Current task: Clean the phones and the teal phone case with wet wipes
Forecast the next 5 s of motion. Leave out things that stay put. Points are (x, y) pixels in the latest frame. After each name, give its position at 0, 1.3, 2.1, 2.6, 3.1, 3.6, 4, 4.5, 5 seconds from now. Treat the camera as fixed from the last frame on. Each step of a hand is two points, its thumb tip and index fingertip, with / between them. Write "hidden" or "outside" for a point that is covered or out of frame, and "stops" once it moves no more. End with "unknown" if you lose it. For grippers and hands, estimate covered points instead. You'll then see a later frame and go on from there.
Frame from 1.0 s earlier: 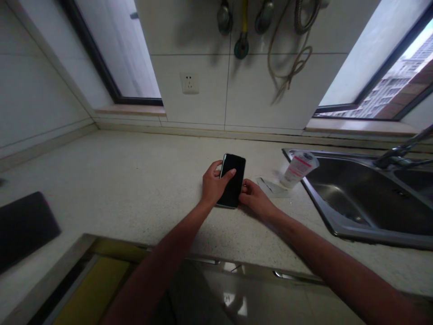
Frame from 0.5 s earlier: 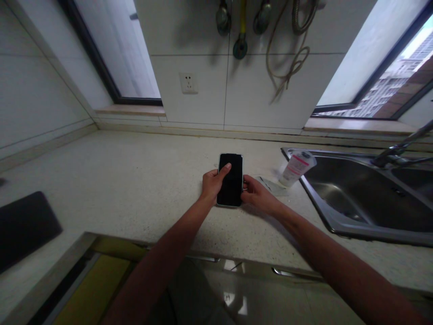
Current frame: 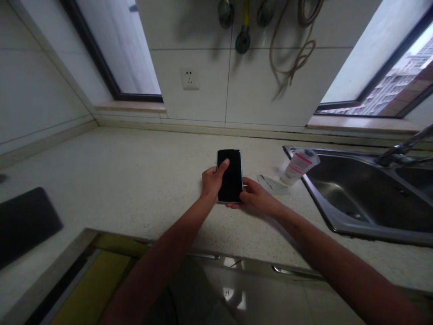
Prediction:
black smartphone: (229, 176) (229, 168) (231, 168) (223, 172) (224, 175) (231, 181) (214, 159) (204, 172) (204, 174)
teal phone case: hidden (236, 166) (236, 166) (224, 168) (226, 170) (239, 169) (246, 164) (238, 180) (235, 185)
left hand: (228, 160)/(224, 175) (250, 183)/(233, 167) (249, 183)/(236, 173) (238, 185)/(232, 166) (239, 189)/(238, 180) (231, 191)/(239, 182) (222, 163)/(207, 154) (212, 176)/(199, 170) (213, 177)/(197, 172)
right hand: (236, 198)/(232, 185) (243, 188)/(245, 186) (242, 189)/(237, 186) (239, 187)/(233, 178) (240, 193)/(232, 176) (251, 180)/(246, 178) (256, 170)/(264, 159) (254, 183)/(254, 184) (247, 195)/(244, 183)

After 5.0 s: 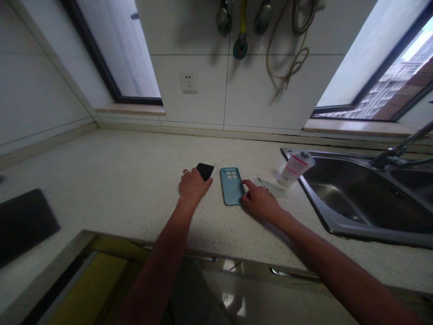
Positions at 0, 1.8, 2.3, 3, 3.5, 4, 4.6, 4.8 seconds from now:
teal phone case: (231, 186) (237, 194) stops
white tube with pink label: (295, 168) hidden (250, 171) (249, 174) (252, 176) (270, 167) (285, 165) (285, 166)
left hand: (211, 179)/(196, 174) (226, 172)/(224, 166) (239, 174)/(237, 172) (239, 182)/(231, 166) (242, 184)/(243, 171) (235, 171)/(239, 167) (270, 197)/(267, 199) (270, 188)/(265, 193)

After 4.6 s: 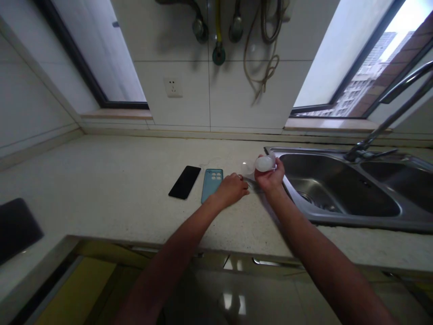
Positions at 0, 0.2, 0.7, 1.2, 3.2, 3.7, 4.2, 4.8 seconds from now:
white tube with pink label: (265, 163) (265, 164) (263, 160) (233, 168) (245, 164) (240, 166) (243, 166) (259, 162)
white wet wipe: (250, 185) (251, 185) (224, 177) (213, 180) (207, 192) (209, 193) (208, 191) (207, 183)
left hand: (250, 193)/(247, 195) (248, 185)/(245, 190) (219, 166)/(222, 168) (223, 169)/(229, 169) (220, 170)/(222, 175) (222, 167)/(227, 175) (220, 163)/(230, 173) (206, 159)/(217, 163)
right hand: (276, 158)/(271, 156) (274, 158)/(268, 156) (273, 153)/(271, 154) (226, 176)/(234, 162) (251, 158)/(251, 158) (231, 170)/(239, 160) (235, 167)/(244, 160) (251, 159)/(264, 155)

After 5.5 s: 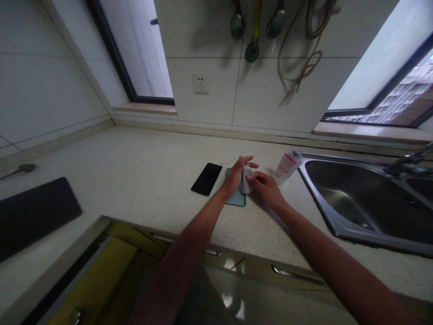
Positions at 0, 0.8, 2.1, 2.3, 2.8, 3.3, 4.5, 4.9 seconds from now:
teal phone case: (237, 194) (237, 194) (237, 194) (237, 194) (237, 194) (236, 188) (240, 194) (247, 197)
white wet wipe: (247, 181) (249, 187) (250, 188) (251, 188) (252, 186) (258, 178) (244, 182) (252, 177)
left hand: (241, 155)/(253, 159) (253, 173)/(252, 175) (254, 175)/(252, 177) (254, 175)/(253, 175) (252, 172)/(250, 175) (230, 175)/(229, 173) (244, 170)/(248, 173) (243, 180)/(249, 175)
right hand: (246, 177)/(246, 179) (251, 175)/(250, 179) (250, 176)/(249, 179) (252, 176)/(250, 178) (255, 175)/(253, 178) (265, 167)/(266, 175) (250, 176)/(250, 178) (262, 169)/(261, 171)

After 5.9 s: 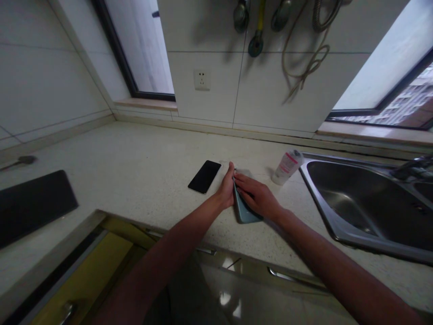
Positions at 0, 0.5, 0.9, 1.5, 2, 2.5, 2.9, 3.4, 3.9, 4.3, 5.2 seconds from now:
teal phone case: (246, 202) (241, 193) (236, 187) (235, 186) (247, 199) (246, 201) (239, 190) (235, 187) (238, 193) (241, 199) (233, 186)
white wet wipe: (242, 175) (236, 187) (234, 193) (239, 193) (247, 179) (242, 177) (234, 189) (242, 195) (240, 171) (236, 171) (231, 202)
left hand: (233, 161)/(244, 176) (228, 160)/(237, 172) (221, 160)/(239, 166) (221, 160)/(239, 167) (239, 162)/(256, 176) (234, 161)/(253, 175) (225, 158)/(242, 171) (220, 158)/(241, 168) unknown
right hand: (240, 191)/(228, 181) (241, 190)/(233, 180) (235, 201)/(225, 195) (241, 195)/(243, 197) (249, 177)/(249, 179) (241, 183)/(234, 181) (234, 199)/(231, 199) (239, 204)/(243, 206) (244, 184)/(237, 177) (242, 189)/(230, 174) (239, 206)/(236, 213)

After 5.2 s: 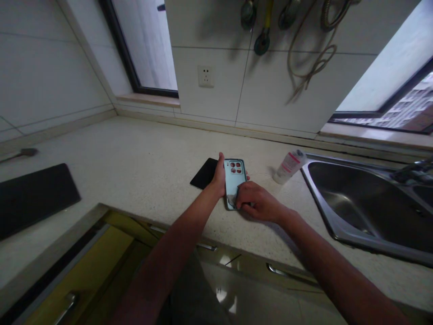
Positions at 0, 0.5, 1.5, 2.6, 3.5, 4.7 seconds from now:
teal phone case: (235, 183) (237, 184) (238, 187) (240, 187) (236, 183) (245, 207)
white wet wipe: (233, 199) (237, 185) (241, 178) (231, 187) (242, 197) (251, 189)
left hand: (220, 154)/(243, 163) (223, 155)/(244, 162) (226, 155)/(244, 167) (225, 157)/(247, 163) (220, 156)/(242, 163) (243, 165)/(262, 188)
right hand: (242, 203)/(239, 210) (248, 184)/(241, 182) (242, 183)/(241, 183) (235, 192)/(228, 187) (244, 199)/(240, 198) (250, 174)/(246, 174)

